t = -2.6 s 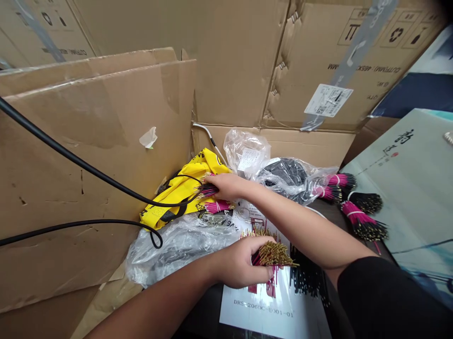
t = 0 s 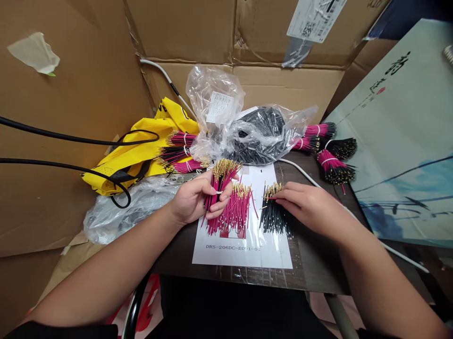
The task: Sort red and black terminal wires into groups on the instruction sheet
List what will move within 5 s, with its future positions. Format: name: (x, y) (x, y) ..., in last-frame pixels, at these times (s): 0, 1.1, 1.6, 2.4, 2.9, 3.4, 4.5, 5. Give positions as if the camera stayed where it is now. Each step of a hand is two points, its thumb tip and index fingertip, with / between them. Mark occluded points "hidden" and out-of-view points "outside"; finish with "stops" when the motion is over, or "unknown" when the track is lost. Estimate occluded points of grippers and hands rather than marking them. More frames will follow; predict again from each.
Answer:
mixed bundle of red and black terminal wires: (219, 186) (216, 185) (216, 184) (216, 185) (216, 184) (216, 184) (217, 186) (210, 181)
left hand: (217, 194)/(229, 180) (215, 191)/(221, 182) (217, 190)/(222, 181) (217, 191)/(222, 184) (217, 191)/(222, 183) (217, 190)/(226, 180) (217, 194)/(225, 183) (212, 185)/(220, 175)
right hand: (281, 199)/(273, 201) (276, 212)/(275, 215) (277, 203)/(280, 207) (277, 205)/(287, 212) (289, 200)/(299, 206) (278, 189)/(289, 193) (257, 190)/(248, 186) (309, 191)/(317, 168)

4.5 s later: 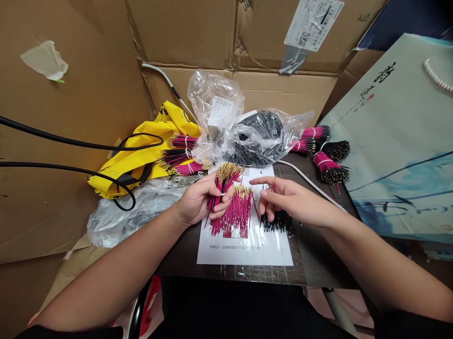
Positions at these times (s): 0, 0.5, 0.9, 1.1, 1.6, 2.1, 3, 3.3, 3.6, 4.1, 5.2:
mixed bundle of red and black terminal wires: (222, 188) (215, 183) (221, 189) (225, 192) (219, 188) (223, 195) (226, 196) (226, 194) (226, 195) (225, 194) (224, 199)
left hand: (222, 196)/(229, 185) (217, 188)/(225, 177) (222, 195)/(231, 183) (222, 200)/(231, 190) (219, 193)/(230, 180) (223, 201)/(234, 188) (227, 206)/(242, 190) (234, 198)/(235, 191) (240, 199)/(240, 193) stops
right hand: (260, 191)/(250, 187) (307, 192)/(314, 170) (293, 200)/(295, 177) (298, 188)/(297, 191) (253, 204)/(246, 190) (245, 189)/(242, 178) (249, 184)/(250, 190) (248, 186)/(249, 191) (244, 187)/(245, 192) (245, 189)/(247, 194) (245, 192)/(241, 196)

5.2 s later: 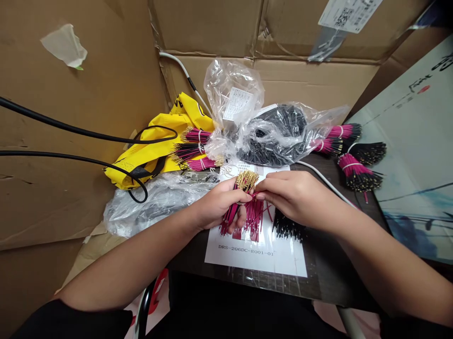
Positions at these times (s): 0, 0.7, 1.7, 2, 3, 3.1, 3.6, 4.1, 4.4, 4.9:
mixed bundle of red and black terminal wires: (237, 199) (226, 183) (228, 185) (233, 197) (238, 200) (237, 199) stops
left hand: (252, 199)/(252, 192) (240, 182)/(240, 179) (241, 188)/(238, 180) (243, 200)/(249, 192) (256, 202)/(253, 207) (254, 201)/(252, 210) (250, 194)/(252, 207) (250, 195)/(255, 213) (249, 193)/(253, 207) (254, 190)/(248, 194)
right hand: (261, 194)/(255, 197) (257, 200)/(262, 203) (263, 198)/(264, 199) (266, 194)/(267, 191) (265, 195)/(265, 196) (263, 195)/(262, 195) (264, 193)/(265, 195) (258, 188)/(259, 195) stops

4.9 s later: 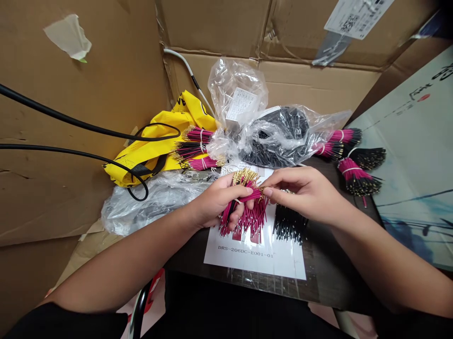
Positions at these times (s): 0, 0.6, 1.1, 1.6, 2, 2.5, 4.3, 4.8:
single black terminal wire: hidden hidden hidden hidden hidden hidden (317, 180) (291, 205)
left hand: (257, 191)/(250, 195) (249, 195)/(254, 209) (249, 199)/(256, 206) (249, 195)/(257, 207) (251, 198)/(258, 212) (250, 190)/(257, 202) (252, 194)/(251, 196) (254, 201)/(255, 208)
right hand: (265, 193)/(261, 194) (258, 192)/(255, 193) (251, 185)/(258, 192) (256, 188)/(259, 191) (255, 184)/(255, 191) (262, 184)/(257, 187) (324, 170)/(322, 175) (293, 198)/(293, 187)

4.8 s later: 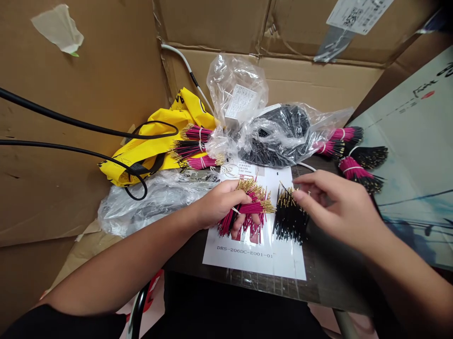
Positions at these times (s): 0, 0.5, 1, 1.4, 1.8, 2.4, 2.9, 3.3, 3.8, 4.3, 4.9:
mixed bundle of red and black terminal wires: (240, 204) (238, 206) (238, 206) (236, 203) (232, 201) (233, 204) (224, 191) (213, 178) (206, 170) (214, 177) (218, 177)
small bunch of red terminal wires: hidden (252, 206) (252, 206) (250, 205) (247, 199) (249, 203) (270, 180) (256, 181) (239, 202) (234, 207) (234, 209)
left hand: (253, 201)/(255, 208) (252, 201)/(253, 206) (254, 202)/(255, 206) (255, 193)/(253, 193) (251, 192)/(251, 190) (250, 198)/(251, 194) (241, 185)/(242, 181) (226, 167)/(226, 166) (217, 159)/(217, 158) (226, 170)/(225, 170) (229, 172)/(228, 172)
right hand: (293, 198)/(293, 186) (257, 214)/(263, 195) (257, 213)/(264, 202) (253, 215)/(259, 201) (253, 201)/(259, 193) (267, 189)/(269, 195) (293, 169)/(298, 177) (267, 177)/(273, 180) (239, 189)/(244, 187) (240, 188)/(235, 188) (271, 194)/(269, 192)

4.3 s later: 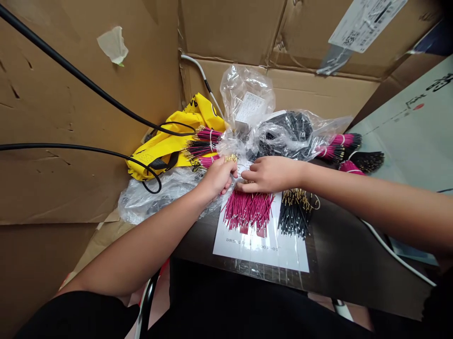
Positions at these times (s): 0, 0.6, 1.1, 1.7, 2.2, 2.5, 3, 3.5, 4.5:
mixed bundle of red and black terminal wires: (225, 173) (228, 173) (235, 179) (247, 195) (245, 195) (244, 196) (246, 193) stops
left hand: (236, 168)/(235, 168) (239, 170)/(238, 170) (242, 177)/(250, 174) (253, 198)/(268, 201) (253, 195)/(260, 212) (255, 194)/(271, 184) (262, 191)/(268, 178) (261, 189)/(266, 174) (257, 191)/(266, 174)
right hand: (249, 184)/(243, 184) (277, 191)/(275, 190) (275, 182)/(280, 181) (267, 185)/(272, 184) (270, 192)/(260, 189) (271, 194)/(266, 196) (276, 195)/(268, 193) (275, 191)/(271, 187) (304, 163)/(306, 172)

